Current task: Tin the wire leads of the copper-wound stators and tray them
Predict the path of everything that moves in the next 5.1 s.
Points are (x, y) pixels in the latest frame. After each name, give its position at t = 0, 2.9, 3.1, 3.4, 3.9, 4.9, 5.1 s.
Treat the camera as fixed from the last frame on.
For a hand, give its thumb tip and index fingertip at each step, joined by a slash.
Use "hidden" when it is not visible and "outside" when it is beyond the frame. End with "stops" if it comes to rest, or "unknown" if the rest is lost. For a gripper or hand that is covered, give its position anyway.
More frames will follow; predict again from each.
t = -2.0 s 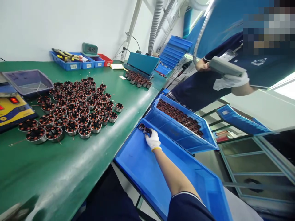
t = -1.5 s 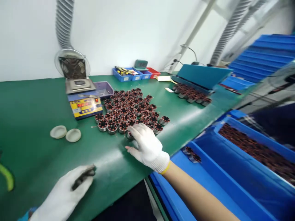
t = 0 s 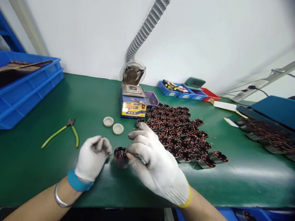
copper-wound stator: (121, 158) (113, 160) (118, 170) (119, 162) (122, 166) (135, 131) (131, 133)
left hand: (104, 137)/(102, 148) (110, 142)/(122, 157) (122, 149)/(124, 169) (102, 130)/(101, 147) (106, 131)/(112, 146) (127, 151)/(127, 144) (129, 158)/(130, 148)
right hand: (131, 154)/(127, 155) (129, 150)/(127, 157) (128, 156)/(124, 159) (125, 155)/(119, 159) (124, 150)/(121, 156) (129, 136)/(131, 124) (126, 136)/(126, 125)

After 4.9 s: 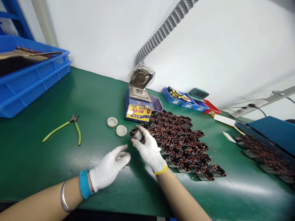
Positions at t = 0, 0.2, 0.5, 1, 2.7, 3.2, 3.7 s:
copper-wound stator: (136, 134) (130, 135) (132, 132) (132, 127) (260, 216) outside hidden
left hand: (132, 156)/(130, 148) (133, 163)/(133, 152) (133, 165)/(132, 153) (132, 168)/(133, 156) unknown
right hand: (133, 140)/(136, 127) (129, 140)/(130, 127) (129, 135)/(131, 125) (132, 132)/(126, 127) (260, 219)/(263, 206) outside (222, 216)/(243, 211)

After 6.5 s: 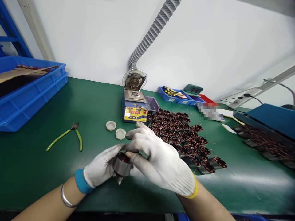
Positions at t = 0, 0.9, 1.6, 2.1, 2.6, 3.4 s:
copper-wound stator: (123, 165) (125, 161) (119, 176) (120, 174) (121, 182) (118, 180)
right hand: (129, 153)/(127, 157) (142, 161)/(144, 171) (125, 167)/(119, 159) (137, 159)/(137, 163) (127, 159)/(128, 163) (135, 174)/(135, 174)

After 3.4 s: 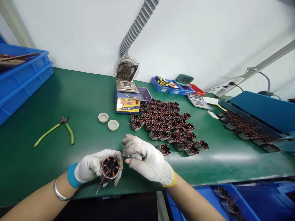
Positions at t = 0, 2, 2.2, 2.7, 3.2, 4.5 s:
copper-wound stator: (111, 168) (110, 148) (112, 149) (113, 152) (116, 148) (119, 137)
left hand: (98, 176)/(120, 166) (104, 128)/(113, 145) (108, 138)/(119, 145) (111, 140)/(116, 149) (97, 125)/(100, 143) (123, 153)/(124, 136)
right hand: (126, 161)/(126, 161) (115, 136)/(117, 144) (123, 136)/(126, 144) (128, 135)/(127, 135) (124, 138)/(123, 140) (118, 144)/(120, 128)

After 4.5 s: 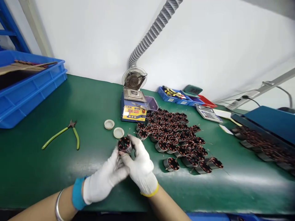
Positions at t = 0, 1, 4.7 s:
copper-wound stator: (125, 146) (127, 135) outside
left hand: (130, 164)/(131, 145) (127, 161)/(127, 162) (124, 157)/(121, 155)
right hand: (123, 153)/(126, 137) (123, 134)/(126, 130) outside

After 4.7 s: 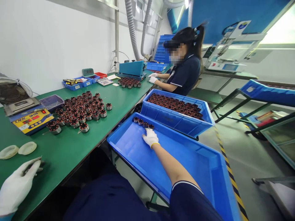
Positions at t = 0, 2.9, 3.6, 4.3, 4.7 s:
copper-wound stator: (84, 128) (11, 159) (21, 160) (41, 158) (28, 158)
right hand: (142, 134)/(144, 130) outside (28, 129)/(29, 130) (21, 146)/(24, 149) (9, 148)/(12, 152)

